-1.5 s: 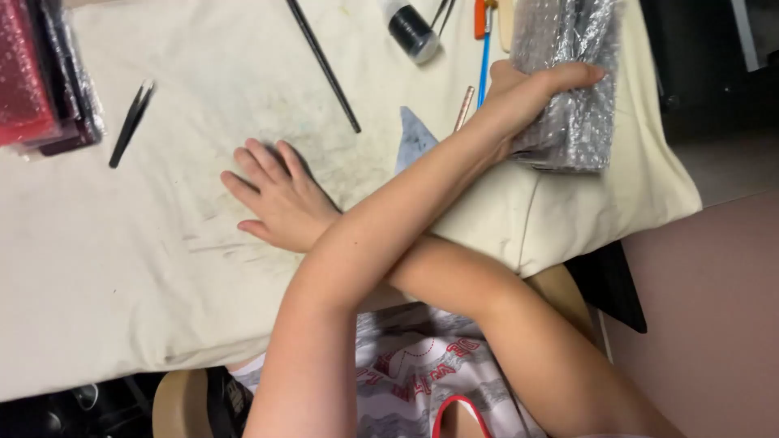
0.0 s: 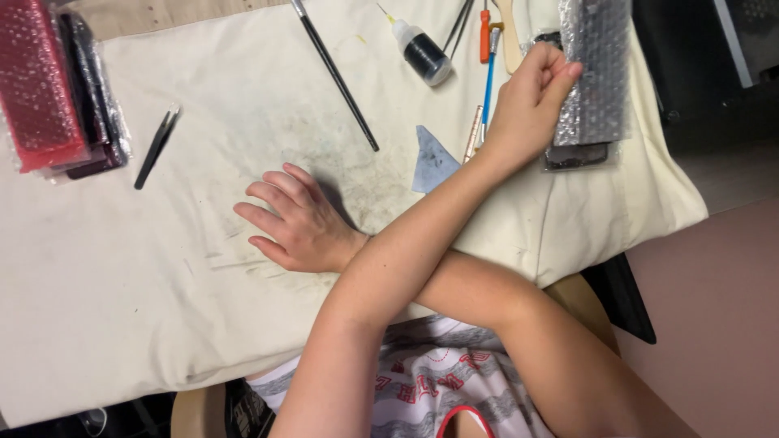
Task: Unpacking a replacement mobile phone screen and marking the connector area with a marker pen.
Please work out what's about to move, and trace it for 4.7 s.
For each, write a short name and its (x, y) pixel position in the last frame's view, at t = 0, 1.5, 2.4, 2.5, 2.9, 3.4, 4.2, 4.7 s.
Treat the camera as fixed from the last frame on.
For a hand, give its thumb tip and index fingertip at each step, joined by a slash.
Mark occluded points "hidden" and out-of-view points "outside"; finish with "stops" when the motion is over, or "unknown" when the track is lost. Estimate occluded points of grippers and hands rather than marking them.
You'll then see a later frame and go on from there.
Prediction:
phone screen with orange flex cable: (594, 63) (223, 145) (251, 144) (254, 140) (268, 129) (269, 143) (279, 154) (279, 154)
clear bubble wrap sleeve: (594, 55) (172, 156) (117, 168) (112, 168) (27, 203) (108, 241) (96, 241) (96, 241)
straight dark tweezers: (157, 147) (157, 147) (157, 147) (157, 147) (157, 147) (157, 147) (162, 126) (203, 139)
curved black tweezers: (461, 24) (461, 24) (461, 24) (461, 24) (461, 24) (461, 24) (461, 24) (449, 11)
left hand: (576, 66)/(560, 86) (196, 177)/(194, 144) (102, 182)/(107, 131) (93, 181)/(104, 141) outside (101, 241)/(40, 227) (152, 162)/(147, 126) (199, 149)/(194, 130)
right hand: (251, 234)/(240, 210) (278, 159)/(278, 149) (294, 148)/(292, 129) (297, 143)/(295, 125) (320, 132)/(310, 119) (300, 190)/(301, 123) (333, 128)/(340, 107) (441, 26)/(443, 5)

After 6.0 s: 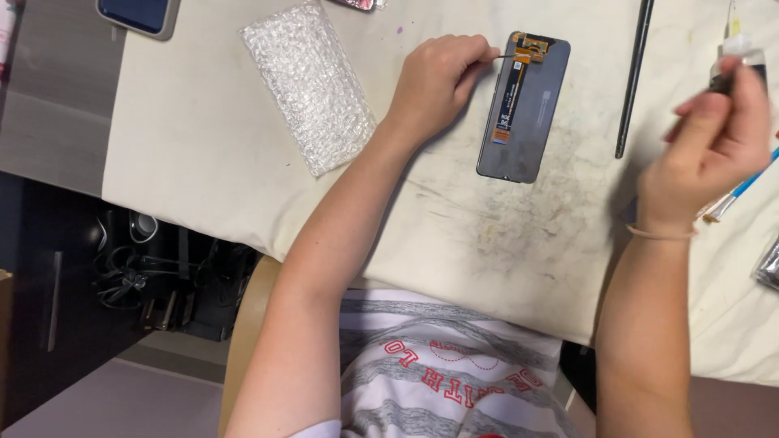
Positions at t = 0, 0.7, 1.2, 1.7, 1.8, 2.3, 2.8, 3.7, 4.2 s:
straight dark tweezers: (477, 57) (495, 39) (498, 74) (468, 39) (462, 47) (462, 59) (460, 70) (458, 92) (470, 95)
curved black tweezers: (721, 83) (643, 71) (620, 75) (618, 70) (616, 70) (614, 72) (611, 74) (605, 75) (613, 87)
left hand: (489, 60)/(477, 70) (497, 46)/(515, 28) (487, 81)/(508, 64) (485, 49)/(504, 43) (478, 56)/(492, 54) (483, 65)/(492, 64) (468, 81)/(484, 77) (471, 105)/(485, 110) (482, 104)/(485, 106)
right hand: (724, 96)/(745, 64) (623, 41)/(618, 37) (594, 47)/(604, 38) (587, 51)/(585, 49) (598, 47)/(581, 54) (589, 52)/(575, 54) (584, 56)/(575, 55) (578, 58)/(571, 64) (579, 84)/(561, 82)

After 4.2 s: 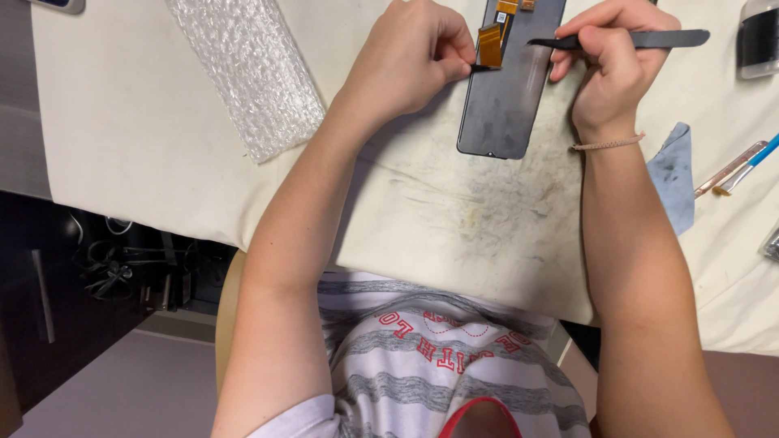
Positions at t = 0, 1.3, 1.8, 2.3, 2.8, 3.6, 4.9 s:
straight dark tweezers: (448, 58) (439, 39) (438, 53) (438, 53) (438, 53) (440, 61) (438, 65)
curved black tweezers: (621, 40) (588, 47) (601, 33) (568, 46) (572, 44) (573, 40) (618, 38)
left hand: (463, 67)/(467, 70) (466, 53)/(464, 59) (477, 88)/(485, 37) (492, 127)/(486, 51) (496, 135)/(485, 52) (465, 68)/(467, 78) (485, 107)/(484, 98)
right hand: (581, 36)/(558, 33) (555, 35)/(537, 22) (559, 8)/(551, 8) (532, 26)/(527, 21) (533, 22)/(529, 17) (533, 22)/(529, 17) (565, 10)/(587, 5)

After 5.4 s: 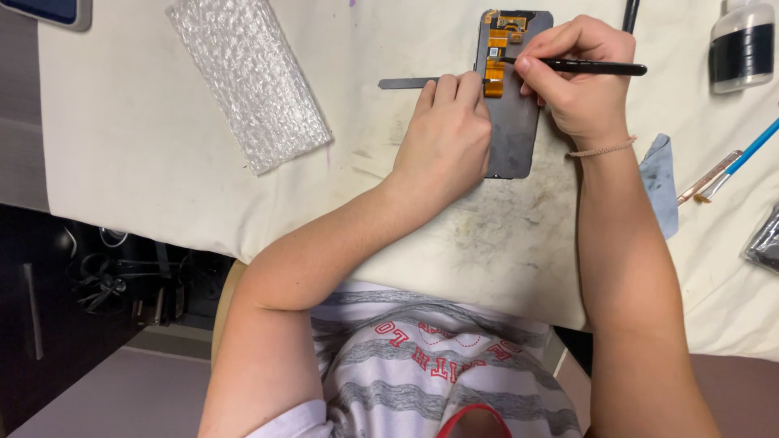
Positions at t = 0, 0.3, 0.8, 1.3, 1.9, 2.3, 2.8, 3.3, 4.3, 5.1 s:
left hand: (474, 125)/(469, 113) (468, 120)/(469, 108) (465, 119)/(466, 112) (472, 120)/(474, 91) (467, 123)/(478, 74) (470, 121)/(477, 70) (471, 120)/(488, 67) (479, 129)/(488, 69) (480, 128)/(488, 69) (507, 149)/(488, 67)
right hand: (519, 53)/(543, 62) (516, 57)/(539, 61) (520, 52)/(537, 56) (512, 56)/(527, 53) (525, 48)/(543, 52) (514, 56)/(529, 59) (513, 57)/(529, 60) (514, 59)/(530, 59) (525, 52)/(550, 63) (524, 53)/(546, 62)

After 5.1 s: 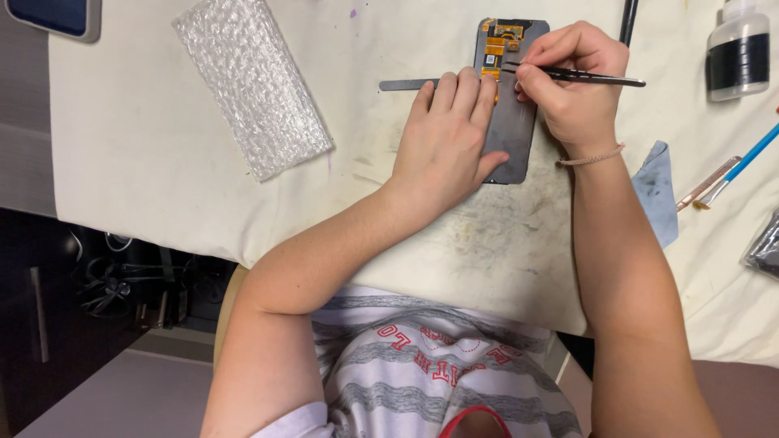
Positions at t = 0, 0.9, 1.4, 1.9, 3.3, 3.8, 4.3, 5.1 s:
curved black tweezers: (573, 75) (573, 75) (567, 74) (565, 74) (573, 79) (560, 78) (607, 54) (563, 79)
left hand: (505, 156)/(486, 76) (508, 184)/(487, 78) stops
right hand: (522, 62)/(543, 72) (519, 61)/(539, 73) (517, 62)/(535, 72) (515, 61)/(531, 71) (523, 70)/(541, 78) (510, 67)/(530, 75) (576, 24)/(588, 33) (511, 64)/(527, 73)

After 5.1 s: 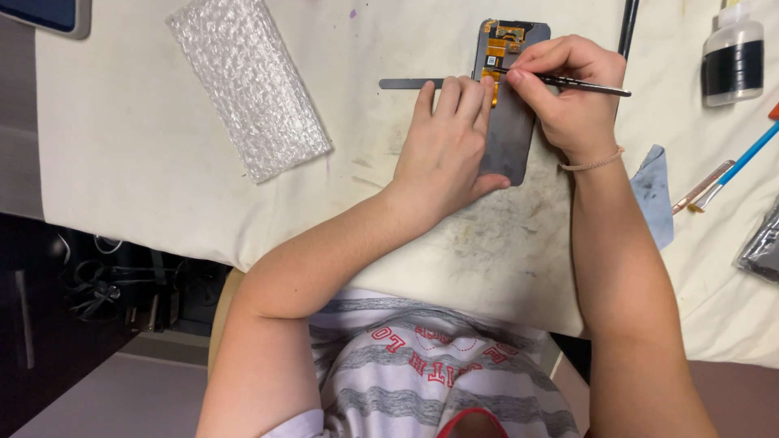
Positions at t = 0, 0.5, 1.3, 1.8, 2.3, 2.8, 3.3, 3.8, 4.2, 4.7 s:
right hand: (511, 66)/(527, 75) (514, 63)/(531, 74) (522, 64)/(542, 75) (522, 63)/(542, 74) (526, 58)/(545, 74) (521, 62)/(541, 75) (512, 65)/(532, 74) (517, 62)/(535, 73) (514, 61)/(531, 72) (516, 66)/(537, 74)

